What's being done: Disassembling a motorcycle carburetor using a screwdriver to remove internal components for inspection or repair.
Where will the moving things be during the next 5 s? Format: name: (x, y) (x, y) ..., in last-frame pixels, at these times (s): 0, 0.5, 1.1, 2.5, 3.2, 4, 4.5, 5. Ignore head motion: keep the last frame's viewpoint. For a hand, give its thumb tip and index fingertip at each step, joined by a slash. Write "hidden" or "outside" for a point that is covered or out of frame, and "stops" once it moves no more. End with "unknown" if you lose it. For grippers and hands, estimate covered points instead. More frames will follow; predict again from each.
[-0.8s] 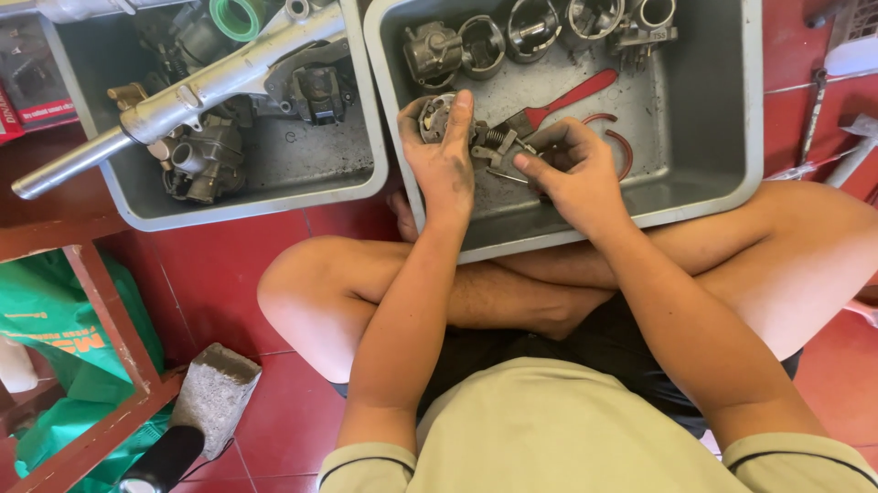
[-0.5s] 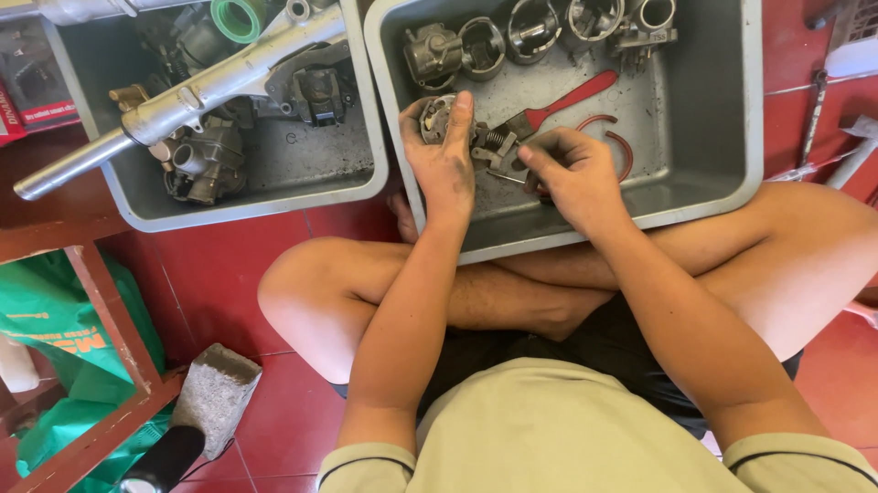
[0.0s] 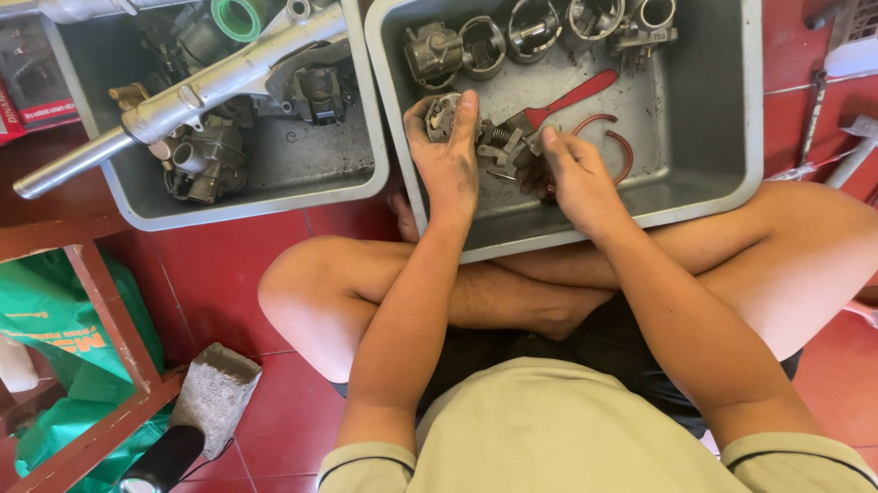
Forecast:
round metal carburetor cover with bracket: (446, 119) (452, 116) (454, 118) (530, 173) (534, 182) stops
small metal sleeve fitting: hidden hidden (542, 147) (565, 198) (545, 158) (556, 172) (556, 166) (547, 157)
left hand: (486, 93)/(455, 102) (483, 93)/(449, 99) (482, 96)/(448, 100) (534, 195)/(538, 157) (535, 158)/(542, 146) (552, 169)/(562, 154) (548, 165)/(551, 156) (543, 158)/(546, 148)
right hand: (545, 129)/(529, 167) (524, 151)/(547, 143) (530, 149)/(553, 143) (565, 206)/(560, 190) (542, 170)/(553, 154) (548, 177)/(561, 158) (546, 175)/(561, 152) (547, 165)/(551, 154)

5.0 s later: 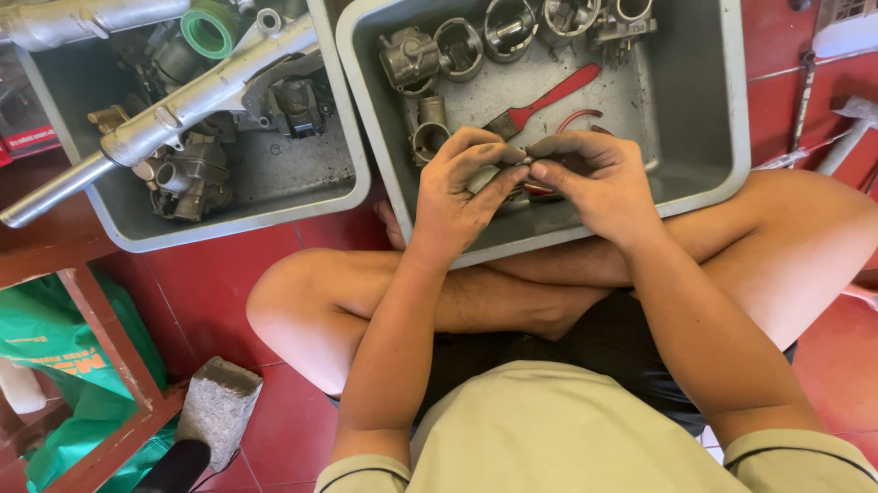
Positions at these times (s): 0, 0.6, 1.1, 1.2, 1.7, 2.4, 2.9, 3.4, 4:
metal carburetor body: (429, 134) (429, 134) (429, 134) (429, 134) (472, 133) (526, 127) stops
small metal sleeve fitting: (528, 160) (531, 166) hidden hidden hidden hidden hidden (511, 148) (508, 208)
left hand: (522, 163)/(524, 152) (531, 175)/(532, 161) (410, 111)/(418, 101) (413, 108)/(424, 103) (402, 106)/(411, 95) (412, 129)/(397, 111) (415, 127)/(413, 116) (492, 155)/(478, 137) (504, 223)/(491, 213)
right hand: (530, 167)/(534, 155) (529, 163)/(525, 151) (506, 172)/(508, 147) (488, 170)/(474, 123) (473, 177)/(480, 107) (453, 116)/(453, 119) (462, 109)/(465, 117) (526, 153)/(526, 137) (513, 219)/(515, 208)

